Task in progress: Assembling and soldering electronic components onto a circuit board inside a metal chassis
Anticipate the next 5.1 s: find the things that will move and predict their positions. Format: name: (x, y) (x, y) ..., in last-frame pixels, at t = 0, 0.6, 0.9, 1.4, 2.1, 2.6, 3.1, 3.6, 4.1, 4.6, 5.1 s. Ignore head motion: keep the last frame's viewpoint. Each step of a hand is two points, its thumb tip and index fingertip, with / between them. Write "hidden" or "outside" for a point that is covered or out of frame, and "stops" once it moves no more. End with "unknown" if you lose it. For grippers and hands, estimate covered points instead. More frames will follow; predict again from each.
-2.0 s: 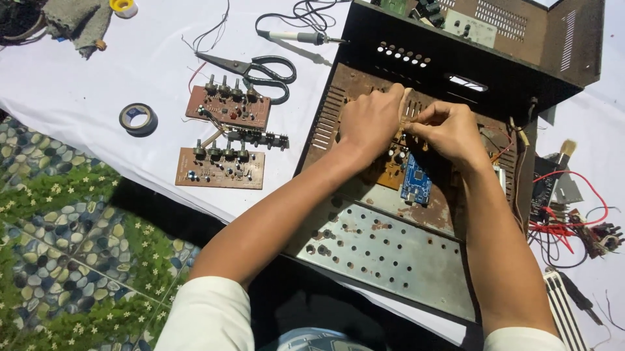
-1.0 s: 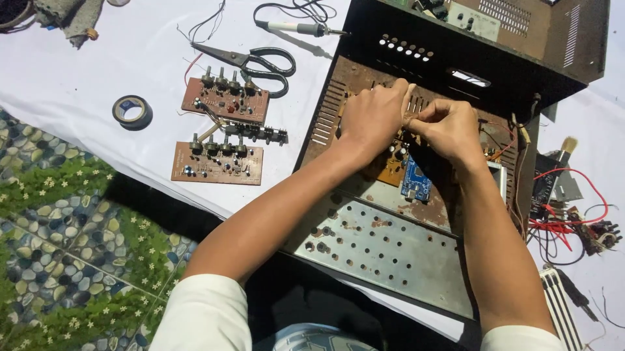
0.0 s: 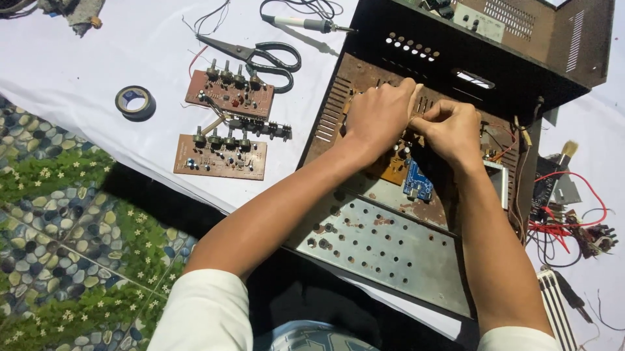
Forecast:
right hand: (415, 125)/(423, 121) (413, 121)/(423, 122) (413, 122)/(422, 122) (410, 124)/(419, 123) (412, 126)/(411, 123) stops

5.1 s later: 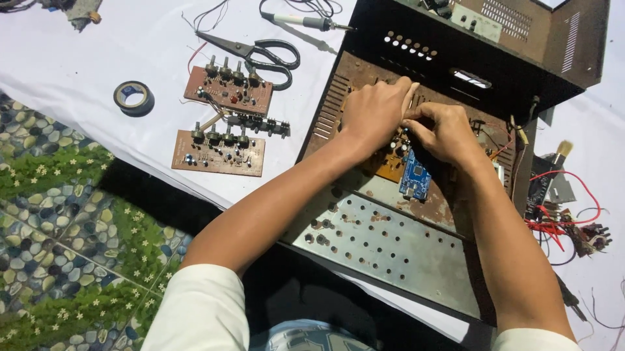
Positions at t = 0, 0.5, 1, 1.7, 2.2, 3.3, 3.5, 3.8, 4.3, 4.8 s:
thin yellow wire: hidden hidden hidden hidden (434, 84) (434, 88) (431, 89) (426, 95) (407, 99) hidden
left hand: (409, 90)/(396, 99) (411, 90)/(398, 99) (402, 83)/(397, 102) (414, 82)/(410, 100) (410, 74)/(401, 115) (398, 116)/(394, 140) (398, 120)/(391, 140) (390, 119)/(385, 130) (353, 138)/(345, 145) (338, 157)/(330, 153)
right hand: (410, 124)/(410, 123) (411, 123)/(409, 119) (415, 116)/(416, 101) (401, 135)/(397, 132) (422, 116)/(420, 110) (420, 111)/(421, 106) (416, 116)/(418, 111) (406, 117)/(409, 110) (392, 130)/(392, 125) (390, 138)/(389, 134)

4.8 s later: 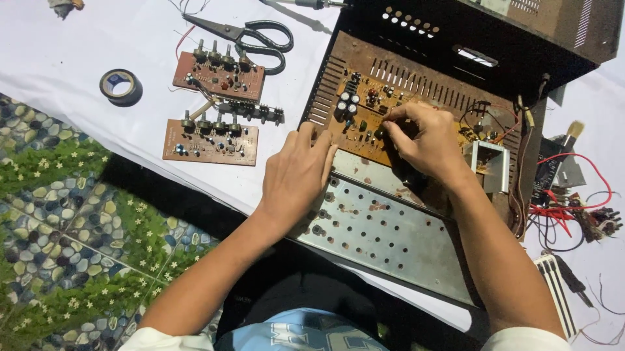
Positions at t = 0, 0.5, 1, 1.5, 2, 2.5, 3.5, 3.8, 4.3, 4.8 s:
left hand: (333, 145)/(325, 140) (349, 167)/(328, 142) (355, 173)/(330, 144) (360, 175)/(329, 147) (361, 176)/(329, 147) (362, 177)/(329, 146) (365, 180)/(334, 148) (330, 208)/(316, 171) (208, 239)/(221, 256) (251, 234)/(240, 241)
right hand: (390, 124)/(389, 119) (387, 128)/(385, 120) (388, 129)/(386, 121) (389, 131)/(388, 123) (389, 131)/(386, 125) (384, 134)/(385, 128) (386, 132)/(384, 123) (423, 107)/(422, 89) (401, 81)/(404, 61) (426, 75)/(429, 66)

